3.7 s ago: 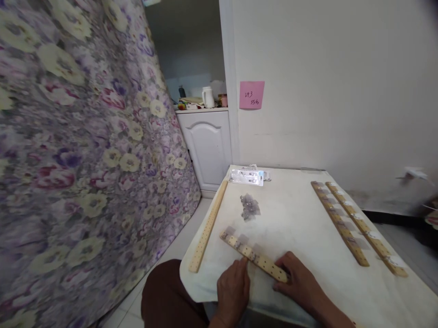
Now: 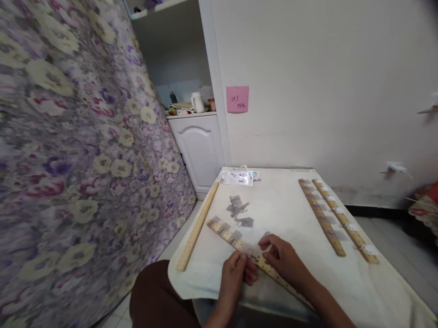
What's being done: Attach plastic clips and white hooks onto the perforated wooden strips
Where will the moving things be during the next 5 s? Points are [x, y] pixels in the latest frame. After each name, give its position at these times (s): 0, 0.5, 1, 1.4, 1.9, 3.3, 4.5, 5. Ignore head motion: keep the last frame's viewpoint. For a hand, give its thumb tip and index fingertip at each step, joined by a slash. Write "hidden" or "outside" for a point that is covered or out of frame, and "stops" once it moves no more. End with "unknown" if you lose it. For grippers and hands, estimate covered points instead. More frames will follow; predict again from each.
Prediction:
clear plastic adhesive hook: [253, 254] [260, 270] [253, 264] [249, 251] [251, 248] stops
left hand: [247, 252]/[251, 264] [255, 259]/[248, 276] [248, 260]/[246, 274] [237, 256]/[241, 260] [239, 263]/[244, 260] [240, 264]/[244, 254] [238, 267]/[246, 253] [238, 268]/[246, 253]
right hand: [267, 254]/[261, 248] [255, 261]/[255, 259] [255, 257]/[255, 255] [256, 245]/[255, 247] [260, 239]/[258, 239] [254, 241]/[252, 240] [252, 246]/[252, 243] [253, 246]/[253, 243]

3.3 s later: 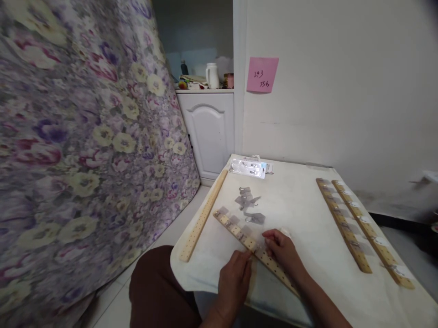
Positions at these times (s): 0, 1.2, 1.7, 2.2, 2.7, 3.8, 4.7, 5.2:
clear plastic adhesive hook: [285, 234] [285, 234] [285, 234] [285, 234] [285, 234] [283, 245] [290, 237] [280, 259]
left hand: [248, 263]/[254, 253] [246, 265]/[255, 252] [246, 266]/[256, 252] [247, 266]/[256, 253] [246, 266]/[256, 254] [245, 267]/[254, 252] [249, 264]/[254, 258] [265, 253]/[275, 264]
right hand: [266, 239]/[263, 238] [262, 245]/[262, 240] [263, 245]/[263, 240] [264, 245]/[263, 240] [259, 246]/[261, 241] [275, 241]/[272, 236] [291, 234]/[294, 239] [292, 263]/[294, 265]

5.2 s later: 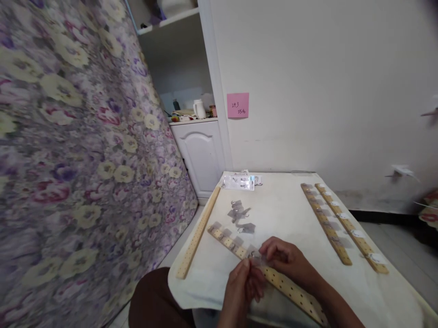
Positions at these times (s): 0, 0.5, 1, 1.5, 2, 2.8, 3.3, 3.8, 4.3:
clear plastic adhesive hook: [254, 256] [257, 261] [262, 265] [265, 265] stops
left hand: [247, 256]/[259, 266] [255, 269]/[251, 276] [259, 282]/[259, 286] [254, 291]/[262, 278] [253, 294]/[263, 275] stops
right hand: [268, 260]/[271, 262] [270, 253]/[265, 251] [270, 261]/[264, 261] stops

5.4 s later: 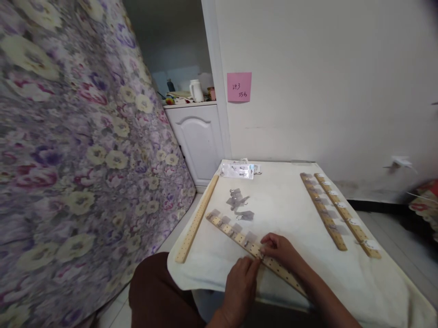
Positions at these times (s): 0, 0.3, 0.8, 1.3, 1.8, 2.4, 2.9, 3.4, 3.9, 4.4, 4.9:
clear plastic adhesive hook: [248, 216] [248, 216] [246, 215] [257, 202] [283, 232] [273, 257] [272, 254] [276, 261] [279, 270] [287, 265] [284, 264]
right hand: [264, 251]/[263, 246] [267, 243]/[265, 242] [255, 218]/[252, 216] [260, 202]/[260, 205] [288, 231]/[288, 233] [278, 256]/[279, 260] [276, 258]/[272, 254] [277, 256]/[281, 258] [279, 264]/[281, 262] [288, 261]/[290, 262] [286, 260]/[289, 262]

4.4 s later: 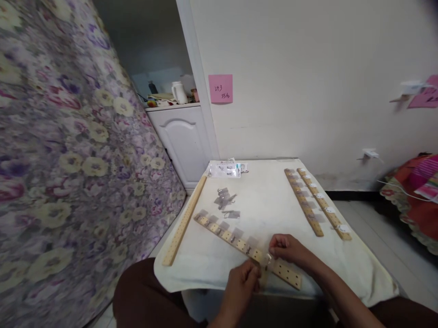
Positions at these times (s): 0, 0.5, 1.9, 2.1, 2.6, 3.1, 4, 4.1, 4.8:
left hand: [259, 267]/[260, 282] [254, 279]/[262, 269] [254, 286]/[264, 266] [255, 285]/[264, 266] [255, 283]/[264, 266] [256, 283]/[264, 266] [256, 282]/[264, 267] [256, 282]/[264, 266] [252, 284]/[263, 266]
right hand: [270, 253]/[272, 254] [270, 252]/[272, 253] [271, 252]/[274, 252] [271, 252]/[274, 252] [272, 253]/[271, 251] [272, 254]/[267, 250] [267, 257]/[267, 249] [267, 257]/[267, 249] [272, 243]/[274, 244]

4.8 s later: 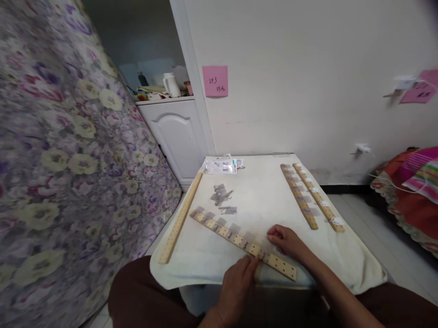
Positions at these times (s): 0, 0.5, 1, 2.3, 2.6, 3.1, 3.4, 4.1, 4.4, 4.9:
clear plastic adhesive hook: [230, 210] [230, 210] hidden [262, 251] [280, 250] [290, 263] stops
left hand: [249, 278]/[259, 261] [237, 266]/[240, 269] [236, 269]/[237, 272] [259, 255]/[259, 262] [270, 272]/[275, 280] [276, 290]/[287, 289] [278, 293]/[290, 277] [281, 290]/[288, 274] stops
right hand: [268, 238]/[270, 239] [260, 223]/[261, 225] unknown

